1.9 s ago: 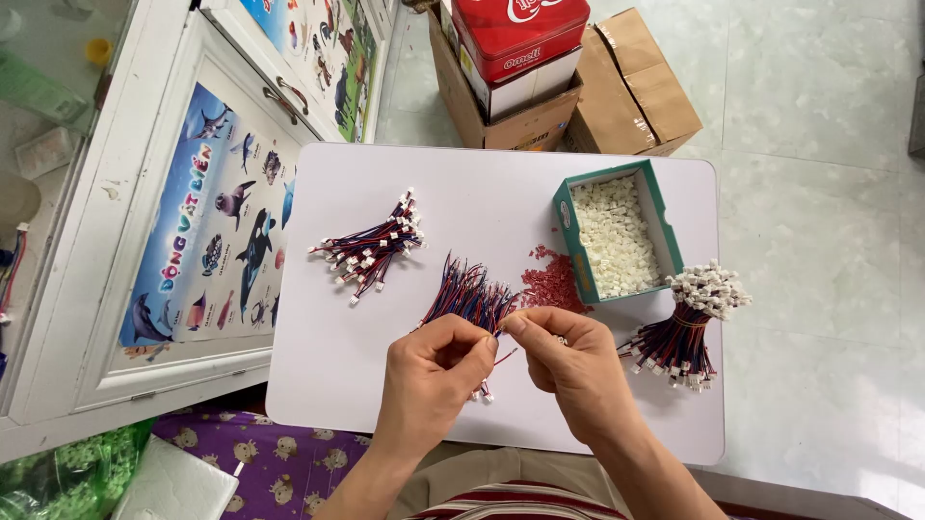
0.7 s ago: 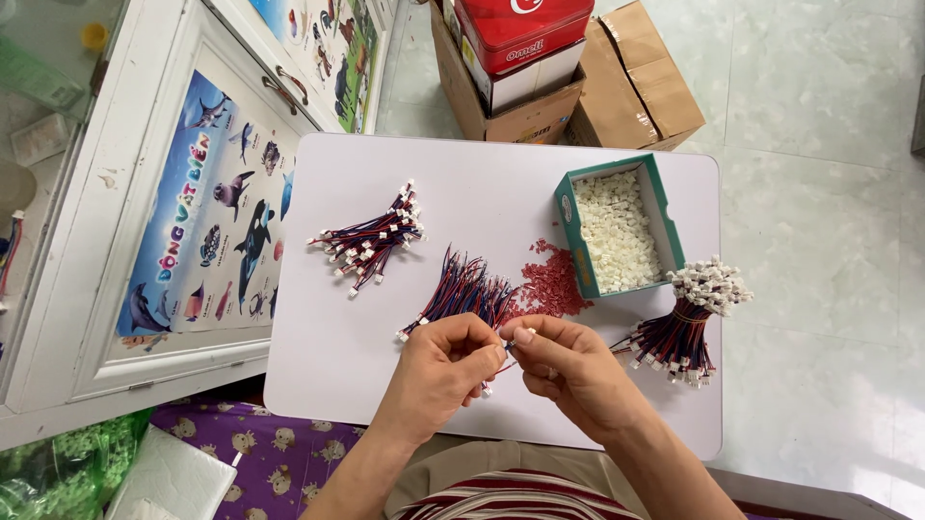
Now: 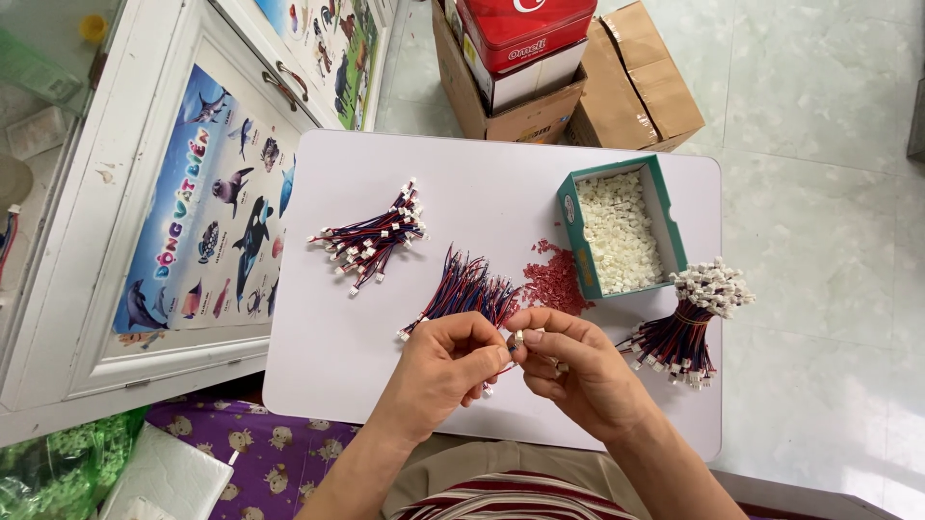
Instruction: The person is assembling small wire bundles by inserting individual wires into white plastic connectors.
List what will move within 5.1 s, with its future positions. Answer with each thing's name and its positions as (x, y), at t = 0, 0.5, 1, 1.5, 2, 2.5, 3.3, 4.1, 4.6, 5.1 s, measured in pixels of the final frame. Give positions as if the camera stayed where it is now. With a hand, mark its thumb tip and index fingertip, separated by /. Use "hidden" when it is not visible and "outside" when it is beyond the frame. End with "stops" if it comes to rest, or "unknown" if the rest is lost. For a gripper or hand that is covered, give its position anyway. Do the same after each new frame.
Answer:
red, blue and black wire set with white connector: (497, 365) (495, 362) (496, 364) (497, 361) (482, 342) (491, 349) (408, 328) (406, 301) (440, 328) (441, 312)
handful of small white plastic connectors: (532, 337) (542, 333) (546, 337) (558, 343) (559, 334) (559, 339) hidden hidden hidden hidden
left hand: (503, 349)/(500, 362) (500, 350)/(495, 363) (500, 348)/(497, 364) (501, 348)/(498, 361) (505, 332)/(511, 330) (498, 346)/(489, 356) (421, 329)/(412, 326) (425, 314)/(414, 315) (467, 335)/(462, 333) (464, 326)/(467, 331)
right hand: (533, 335)/(514, 324) (534, 336)/(523, 327) (535, 339)/(519, 329) (526, 343)/(515, 333) (539, 331)/(531, 319) (534, 337)/(524, 323) (528, 320)/(507, 326) (484, 345)/(469, 357) (491, 346)/(504, 362) (480, 361)/(467, 367)

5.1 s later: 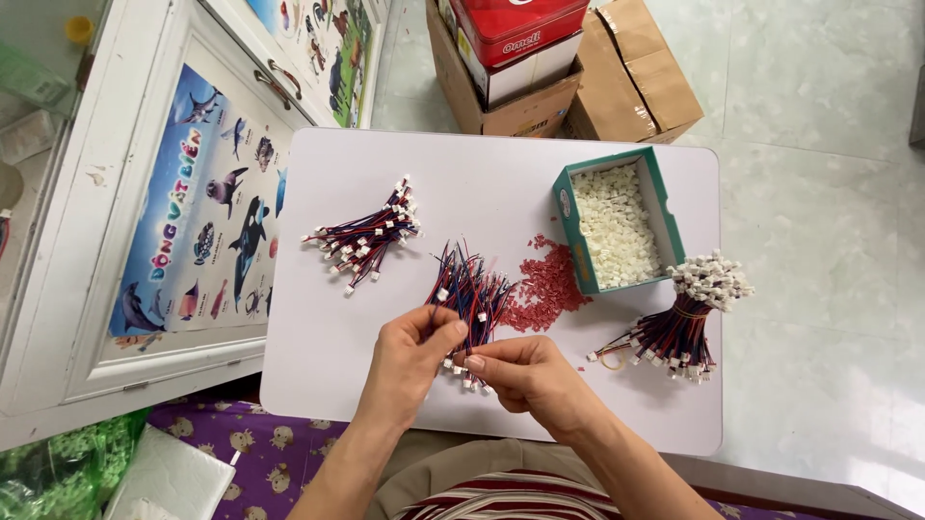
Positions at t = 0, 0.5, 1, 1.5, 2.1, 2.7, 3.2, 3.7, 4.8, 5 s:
red, blue and black wire set with white connector: (435, 311) (454, 313) (451, 310) (450, 311) (467, 318) (474, 322) (468, 319) (473, 326) stops
red, blue and black wire set with white connector: (467, 337) (490, 345) (491, 339) (488, 337) (499, 350) (504, 352) (496, 353) (495, 337) (495, 347) (496, 350)
handful of small white plastic connectors: hidden hidden hidden (537, 344) (543, 346) (548, 360) (558, 340) (556, 332) (557, 339) (554, 341)
left hand: (459, 325)/(462, 330) (493, 327)/(500, 325) (492, 325)/(498, 329) (485, 326)/(482, 338) (504, 335)/(499, 345) (505, 344)/(497, 354) (502, 336)/(497, 350) (498, 333)/(491, 326) (490, 343)/(479, 351) (495, 345)/(482, 354)
right hand: (475, 360)/(462, 366) (525, 313)/(507, 313) (522, 313)/(507, 319) (534, 322)/(500, 295) (543, 312)/(513, 312) (533, 335)/(514, 326) (519, 343)/(508, 333) (533, 329)/(520, 318) (527, 335)/(517, 325) (524, 338)/(514, 329)

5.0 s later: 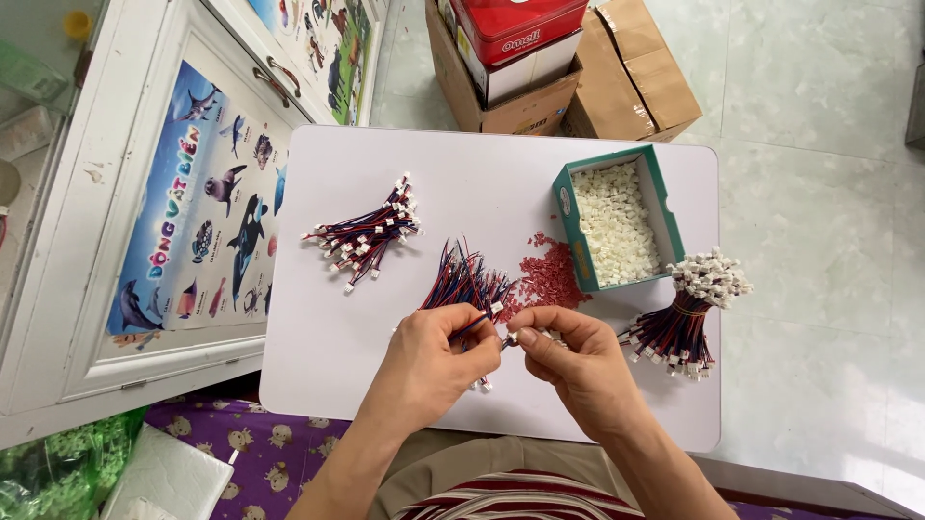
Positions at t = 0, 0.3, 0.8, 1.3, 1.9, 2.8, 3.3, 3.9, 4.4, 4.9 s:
red, blue and black wire set with white connector: (471, 324) (439, 287) (463, 289) (453, 296) (460, 299) (471, 307) (479, 309) (483, 311) (476, 316) (473, 308)
red, blue and black wire set with white connector: (496, 347) (452, 298) (470, 292) (463, 300) (470, 297) (487, 312) (495, 317) (499, 320) (489, 315) (487, 314)
red, blue and black wire set with white connector: hidden hidden hidden (490, 295) (496, 335) (506, 336) (514, 342) (512, 346) (512, 330) (500, 354)
handful of small white plastic connectors: (554, 338) hidden hidden hidden hidden (570, 341) (576, 351) (568, 331) hidden hidden
left hand: (495, 342)/(482, 351) (448, 294)/(456, 307) (477, 295)/(464, 304) (488, 310)/(487, 311) (502, 307)/(506, 307) (513, 327)/(505, 343) (518, 333)/(515, 348) (520, 347)/(508, 361) (524, 336)/(517, 322) (511, 341)/(496, 342)
right hand: (524, 335)/(513, 326) (529, 314)/(512, 311) (534, 313)/(515, 318) (500, 329)/(493, 335) (518, 344)/(508, 346) (555, 313)/(538, 294) (555, 323)/(539, 314) (546, 328)/(529, 326) (551, 316)/(540, 314) (549, 323)/(535, 322)

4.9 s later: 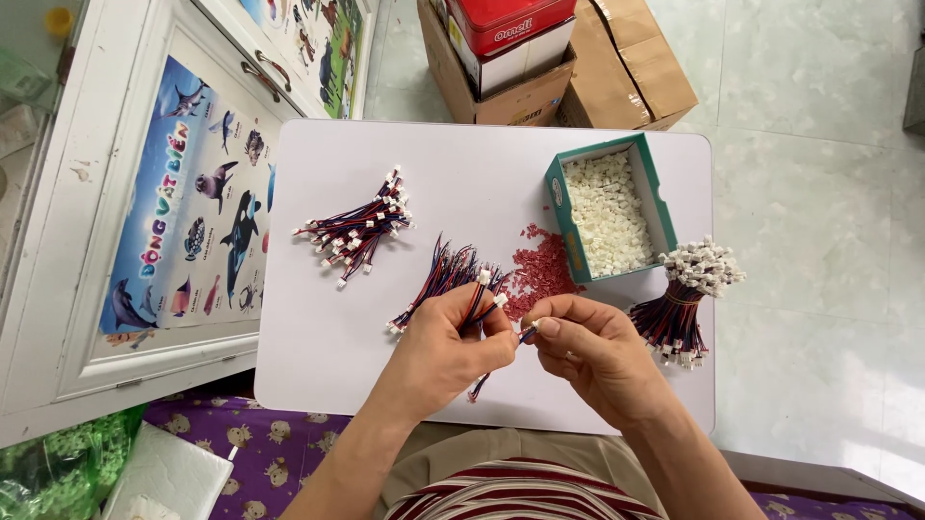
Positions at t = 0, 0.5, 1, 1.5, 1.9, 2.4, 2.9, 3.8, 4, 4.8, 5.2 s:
red, blue and black wire set with white connector: (471, 308) (481, 310) (396, 294) (409, 321) (420, 335) (424, 309) (439, 317) (441, 318) (442, 314) (458, 316) (464, 316)
red, blue and black wire set with white connector: (499, 354) (508, 341) (405, 297) hidden hidden hidden hidden hidden hidden hidden hidden
red, blue and black wire set with white connector: hidden hidden hidden hidden (486, 317) (468, 339) (491, 330) (486, 349) (485, 348) (504, 335) (504, 337)
handful of small white plastic connectors: hidden hidden (578, 347) (557, 354) (540, 360) (517, 368) hidden hidden hidden hidden (561, 323)
left hand: (509, 340)/(494, 342) (513, 341)/(491, 341) (413, 296)/(418, 309) (436, 333)/(416, 343) (471, 342)/(471, 340) (459, 306)/(457, 317) (491, 313)/(496, 320) (497, 321)/(504, 329) (498, 321)/(505, 328) (500, 329)/(505, 341) (508, 335)/(507, 351)
right hand: (547, 322)/(534, 321) (544, 324)/(531, 323) (561, 303)/(538, 294) (514, 332)/(493, 339) (490, 350)/(476, 360) (478, 367)/(476, 371) (519, 321)/(505, 326) (529, 309)/(517, 315) (530, 309)/(515, 313) (550, 307)/(537, 315) (546, 326)/(533, 312)

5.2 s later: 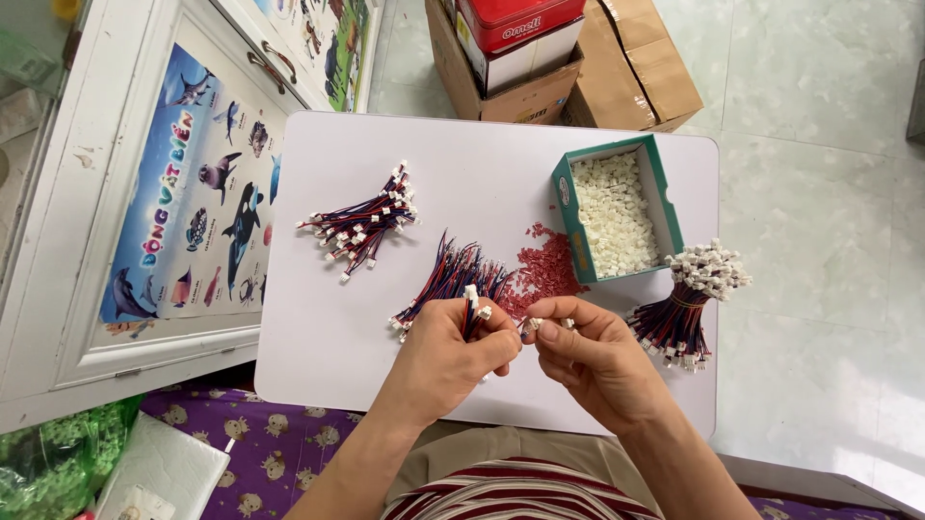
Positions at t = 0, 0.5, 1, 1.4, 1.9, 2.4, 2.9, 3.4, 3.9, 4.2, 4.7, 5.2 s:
red, blue and black wire set with white connector: (468, 316) (469, 313) (444, 311) (458, 314) (462, 315) (459, 324) (439, 335) (411, 319) (427, 336) (440, 337) (446, 351) (436, 333)
red, blue and black wire set with white connector: (507, 338) (506, 341) (482, 364) (487, 370) (505, 345) (494, 339) (448, 334) hidden hidden hidden hidden hidden
handful of small white plastic connectors: (565, 325) (565, 334) (569, 328) (574, 329) (572, 328) (555, 334) hidden hidden hidden hidden (539, 368) (541, 356)
left hand: (512, 336)/(511, 352) (508, 334)/(505, 351) (501, 323)/(498, 335) (502, 331)/(494, 346) (502, 332)/(495, 346) (503, 330)/(497, 346) (450, 338)/(433, 331) (435, 331)/(427, 338) (473, 342)/(473, 350) (484, 347)/(481, 359) (496, 359)/(488, 365) (487, 332)/(487, 344)
right hand: (550, 327)/(537, 314) (533, 337)/(523, 326) (542, 327)/(532, 317) (544, 329)/(535, 316) (542, 329)/(533, 319) (522, 335)/(513, 328) (543, 307)/(522, 310) (498, 339)/(482, 345) (499, 355)/(497, 367) (496, 362)/(496, 379) (500, 372)/(501, 379) (502, 359)/(503, 367)

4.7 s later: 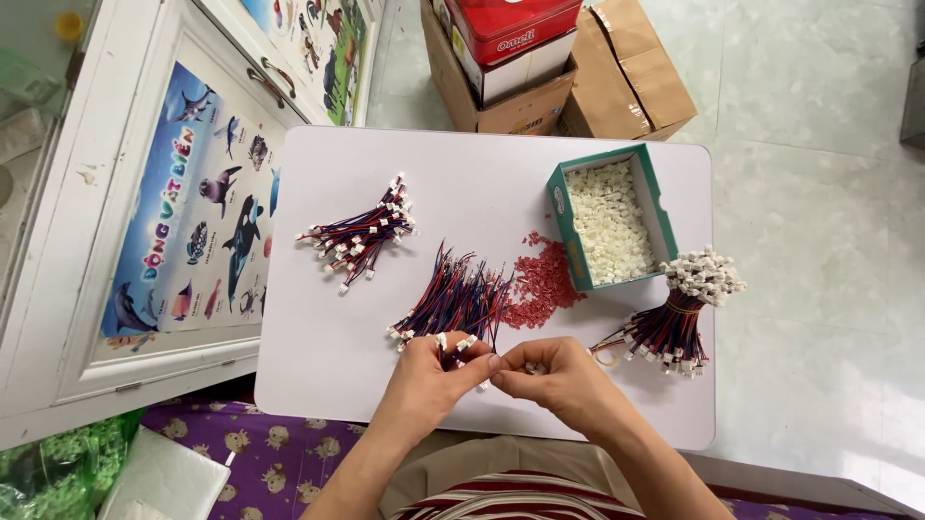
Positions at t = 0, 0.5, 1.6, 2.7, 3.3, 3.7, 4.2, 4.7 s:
red, blue and black wire set with white connector: (442, 352) (431, 335) (449, 334) (451, 329) (451, 333) (463, 333) stops
red, blue and black wire set with white connector: (493, 339) (487, 329) (491, 306) (492, 365) (498, 357) (505, 363) stops
handful of small white plastic connectors: (535, 368) (536, 357) (539, 357) hidden (564, 368) hidden hidden hidden
left hand: (491, 361)/(484, 366) (482, 334)/(482, 345) (489, 336)/(485, 343) (507, 336)/(511, 350) (498, 345)/(499, 363) (508, 351)/(512, 368) (511, 355)/(510, 373) (509, 354)/(504, 370)
right hand: (496, 373)/(496, 381) (498, 360)/(499, 369) (498, 354)/(497, 353) (534, 318)/(517, 322) (552, 326)/(533, 319) (553, 328)/(546, 335) (544, 322)/(525, 336) (547, 343)/(525, 329)

